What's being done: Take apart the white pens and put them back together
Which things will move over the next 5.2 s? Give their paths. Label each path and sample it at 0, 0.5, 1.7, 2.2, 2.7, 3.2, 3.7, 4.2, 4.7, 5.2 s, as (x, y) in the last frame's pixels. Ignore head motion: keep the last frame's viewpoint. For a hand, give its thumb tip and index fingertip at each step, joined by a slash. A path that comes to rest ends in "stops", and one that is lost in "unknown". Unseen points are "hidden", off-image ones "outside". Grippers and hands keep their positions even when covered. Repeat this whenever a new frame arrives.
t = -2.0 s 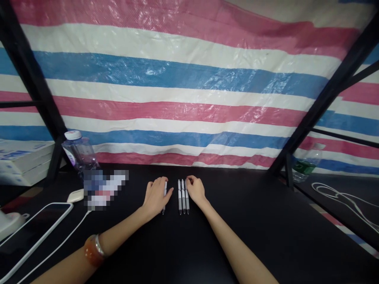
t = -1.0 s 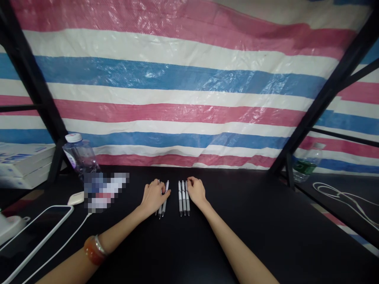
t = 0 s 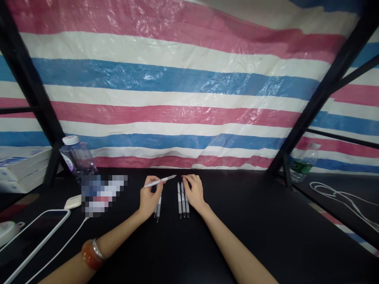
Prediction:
white pen with grey grip: (160, 181) (167, 185) (172, 178) (169, 181) (170, 182) (175, 179) (174, 180) (174, 181) (175, 178) (175, 181)
left hand: (162, 181)/(160, 182) (169, 186)/(168, 185) (161, 177)/(162, 184) (156, 175)/(156, 188) (157, 176)/(159, 191) (162, 179)/(165, 179) (161, 178)/(164, 187) (161, 178)/(163, 192) (165, 182)/(166, 182) (165, 182)/(165, 190)
right hand: (186, 179)/(182, 177) (184, 182)/(177, 171) (187, 181)/(180, 176) (179, 185)/(175, 179) (182, 183)/(178, 182) (186, 181)/(182, 180) stops

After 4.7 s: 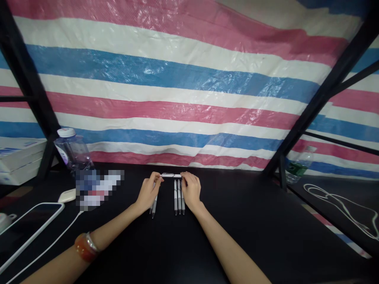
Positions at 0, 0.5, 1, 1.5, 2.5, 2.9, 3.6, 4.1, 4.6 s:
white pen with grey grip: (172, 175) (172, 178) (164, 171) (158, 168) (162, 169) (165, 170) (166, 174) stops
left hand: (162, 178)/(163, 179) (162, 178)/(162, 186) (154, 172)/(156, 181) (149, 171)/(151, 179) (157, 174)/(157, 180) (156, 177)/(157, 181) (156, 177)/(157, 181) (156, 177)/(157, 181) (154, 173)/(154, 179)
right hand: (185, 179)/(179, 174) (186, 178)/(179, 175) (190, 177)/(188, 172) (197, 174)/(197, 170) (190, 178)/(190, 173) (190, 179)/(188, 175) (190, 179)/(188, 177) (190, 180)/(188, 177) (183, 181)/(176, 177)

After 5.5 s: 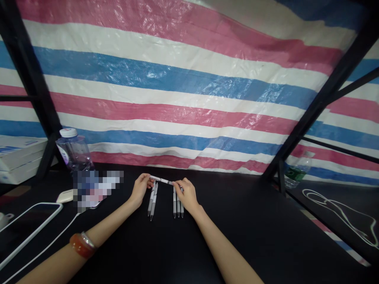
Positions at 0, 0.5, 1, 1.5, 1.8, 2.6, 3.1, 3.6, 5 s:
white pen with grey grip: (163, 180) (164, 179) (164, 179) (165, 179) (166, 179) (168, 182) (181, 182) (190, 176) (191, 187)
left hand: (152, 175)/(151, 178) (150, 175)/(149, 177) (151, 175)/(150, 177) (152, 175)/(151, 177) (153, 175)/(152, 177) (163, 184)/(163, 181) (161, 181)/(160, 177) (155, 179)/(153, 178) (156, 180)/(154, 179)
right hand: (174, 183)/(173, 187) (181, 181)/(178, 185) (182, 179)/(182, 190) (182, 179)/(181, 187) (182, 178)/(183, 192) (178, 183)/(171, 177) (187, 180)/(181, 174) (185, 176)/(202, 166) (197, 173)/(199, 172)

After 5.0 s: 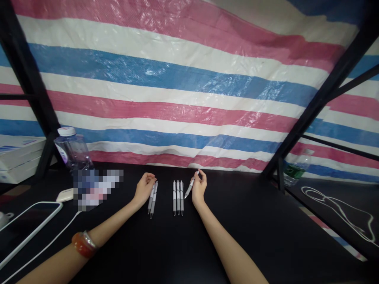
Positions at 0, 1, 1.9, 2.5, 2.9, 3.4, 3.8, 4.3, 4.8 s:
white pen with grey grip: (191, 185) (185, 186) (173, 182) (169, 192) (169, 192) (170, 195) stops
left hand: (155, 178)/(154, 177) (166, 185)/(168, 181) (171, 197)/(176, 190) (172, 204)/(176, 195) (169, 202)/(174, 194) (170, 202)/(175, 195) (170, 201)/(175, 192) (160, 187)/(157, 184) (160, 186)/(155, 190)
right hand: (197, 171)/(198, 170) (191, 172)/(195, 168) (176, 167)/(175, 169) (170, 178)/(170, 177) (169, 179)/(168, 178) (169, 180)/(167, 178) (169, 180)/(168, 178) (172, 174)/(169, 174) (173, 174)/(170, 173)

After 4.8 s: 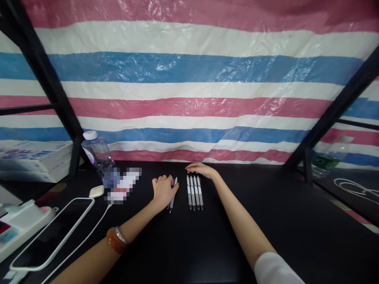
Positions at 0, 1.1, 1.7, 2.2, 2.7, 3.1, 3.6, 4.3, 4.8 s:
white pen with grey grip: (173, 195) (178, 172) (194, 174) (186, 172) (191, 174) (192, 174) (191, 176) (176, 167) (172, 166)
left hand: (177, 182)/(173, 185) (172, 170)/(170, 171) (180, 180)/(182, 190) (170, 172)/(175, 178) (177, 175)/(178, 180) (179, 178)/(181, 180) (176, 175)/(180, 187) (165, 167)/(169, 178) (164, 167)/(167, 177)
right hand: (189, 170)/(185, 169) (192, 170)/(191, 175) (209, 167)/(207, 169) (194, 171)/(195, 174) (200, 181)/(200, 171) (203, 178)/(203, 171) (204, 179)/(204, 171) (205, 163)/(206, 162) (210, 164)/(209, 163)

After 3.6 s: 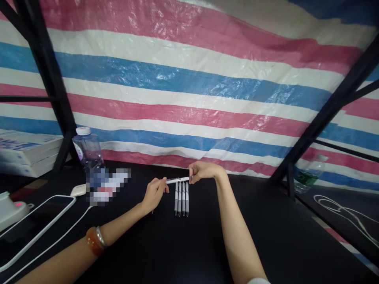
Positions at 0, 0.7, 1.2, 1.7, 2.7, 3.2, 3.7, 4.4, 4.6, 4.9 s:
white pen with grey grip: (178, 180) (165, 170) (161, 169) (160, 167) (170, 169) (173, 173) (175, 173) (179, 178) stops
left hand: (165, 179)/(168, 192) (155, 170)/(158, 182) (153, 170)/(156, 180) (154, 170)/(156, 176) (163, 173)/(165, 175) (163, 172)/(167, 179) (165, 173)/(166, 178) (171, 182)/(172, 180) stops
right hand: (191, 184)/(192, 177) (194, 169)/(195, 168) (199, 171)/(198, 170) (200, 172)/(199, 169) (196, 172)/(194, 168) (194, 173)/(192, 169) (188, 177)/(184, 171) (193, 178)/(189, 175) (193, 178)/(189, 177) (191, 176)/(190, 180)

